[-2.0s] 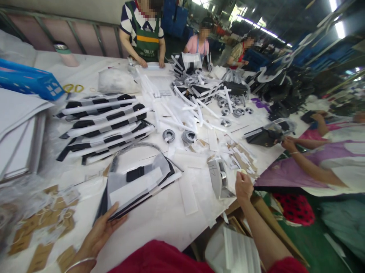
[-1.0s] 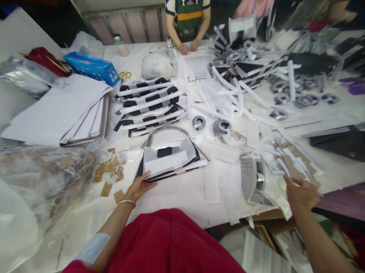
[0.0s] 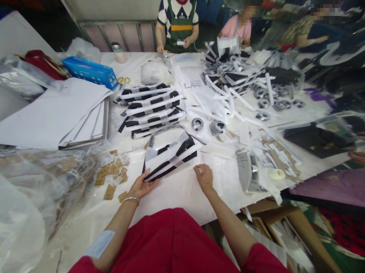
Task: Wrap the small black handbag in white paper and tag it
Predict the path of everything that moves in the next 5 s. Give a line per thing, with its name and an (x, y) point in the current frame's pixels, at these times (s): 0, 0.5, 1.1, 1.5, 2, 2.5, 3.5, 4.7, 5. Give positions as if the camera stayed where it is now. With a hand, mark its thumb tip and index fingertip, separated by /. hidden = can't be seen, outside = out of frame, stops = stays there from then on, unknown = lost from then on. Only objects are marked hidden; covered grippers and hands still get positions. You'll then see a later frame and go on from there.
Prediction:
small black handbag in white wrapping: (170, 157) (169, 156) (170, 156) (171, 157) (172, 157) (174, 159) (178, 164) stops
left hand: (152, 172)/(152, 171) (151, 172)/(151, 172) (151, 171)/(151, 172) (152, 172)/(153, 172) (151, 171)/(152, 173) (153, 172)/(155, 176) (162, 171)/(161, 173) (160, 171)/(158, 173) (159, 172)/(153, 172)
right hand: (195, 168)/(195, 169) (198, 157)/(196, 158) (201, 155)/(201, 157) (168, 190)/(168, 195) (182, 176)/(182, 169) (169, 181)/(170, 176) (168, 145)/(171, 143) (158, 162)/(160, 161) (160, 175)/(156, 174)

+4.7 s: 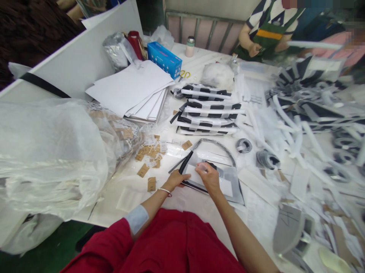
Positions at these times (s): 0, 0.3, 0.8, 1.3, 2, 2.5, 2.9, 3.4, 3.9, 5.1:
left hand: (192, 175)/(187, 175) (189, 175)/(183, 172) (192, 179)/(198, 171) (190, 186)/(191, 186) (189, 186)/(191, 185) (189, 185)/(191, 184) (190, 186)/(193, 185) (188, 194)/(191, 189) (191, 186)/(189, 188) (193, 184)/(193, 177)
right hand: (197, 167)/(197, 166) (191, 180)/(187, 175) (196, 181)/(193, 175) (202, 181)/(203, 179) (179, 199)/(180, 203) (182, 198)/(182, 200) (186, 204)/(186, 209) (192, 192)/(192, 196) (193, 186)/(195, 181) (195, 180)/(196, 183)

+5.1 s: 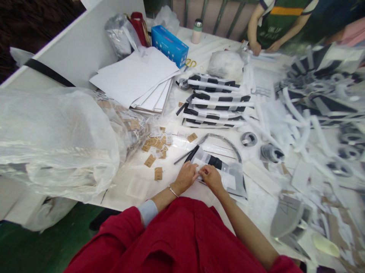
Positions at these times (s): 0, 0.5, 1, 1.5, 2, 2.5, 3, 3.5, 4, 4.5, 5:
left hand: (198, 174)/(199, 167) (194, 183)/(200, 178) (192, 178)/(199, 172) (191, 178)/(198, 174) (196, 180)/(198, 177) (199, 181)/(200, 178) (200, 181)/(200, 180) (199, 180)/(201, 178) (198, 187)/(197, 180) (200, 175)/(196, 178) (200, 182)/(199, 178)
right hand: (200, 171)/(201, 174) (204, 166)/(203, 168) (200, 176)/(199, 170) (200, 178)/(200, 178) (200, 196)/(198, 196) (206, 190)/(204, 190) (203, 196)/(200, 195) (202, 200)/(198, 200) (204, 178)/(204, 179) (205, 173)/(205, 176) (204, 174)/(205, 175)

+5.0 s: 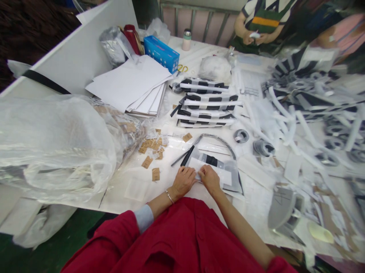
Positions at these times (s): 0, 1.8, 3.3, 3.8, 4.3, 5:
right hand: (201, 172)/(201, 173) (305, 234)/(297, 231) unknown

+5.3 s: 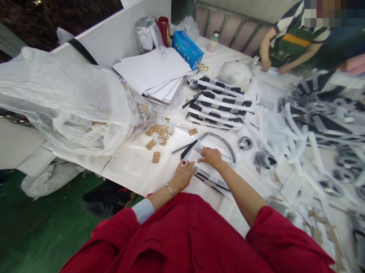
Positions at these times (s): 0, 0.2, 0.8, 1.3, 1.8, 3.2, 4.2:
small black handbag in white wrapping: (209, 167) (209, 167) (209, 166) (196, 179) (194, 178) (204, 177) (204, 177)
left hand: (190, 173)/(197, 169) (190, 172)/(197, 168) (188, 156)/(187, 148) (173, 168)/(176, 157) (188, 168)/(186, 159) (163, 158)/(164, 156) (154, 149)/(153, 153)
right hand: (198, 159)/(203, 155) (214, 153)/(215, 153) (235, 178)/(233, 179) (221, 188)/(224, 182) (211, 175)/(210, 171) (194, 190)/(199, 178) (196, 184)/(201, 172)

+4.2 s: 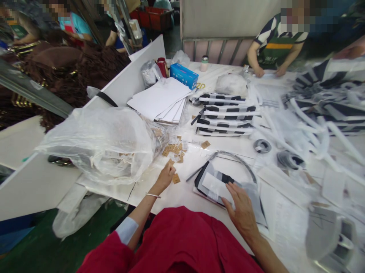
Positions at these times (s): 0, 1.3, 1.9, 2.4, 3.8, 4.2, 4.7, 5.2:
brown hang tag with string: (176, 178) (208, 186) (205, 183) (208, 181) (209, 178) (218, 170) (218, 166) (214, 163)
left hand: (174, 169)/(174, 172) (212, 185)/(209, 189) (207, 179)/(206, 182) (208, 175)/(207, 181) (206, 164)/(205, 170) (207, 157)/(209, 158) (208, 158)/(207, 162) (203, 159)/(202, 161)
right hand: (224, 198)/(226, 185) (221, 179)/(219, 180) (220, 177)/(219, 181) (217, 176)/(217, 179) (223, 159)/(222, 164) (214, 160)/(215, 160) (212, 158)/(210, 160) (212, 161)/(214, 158)

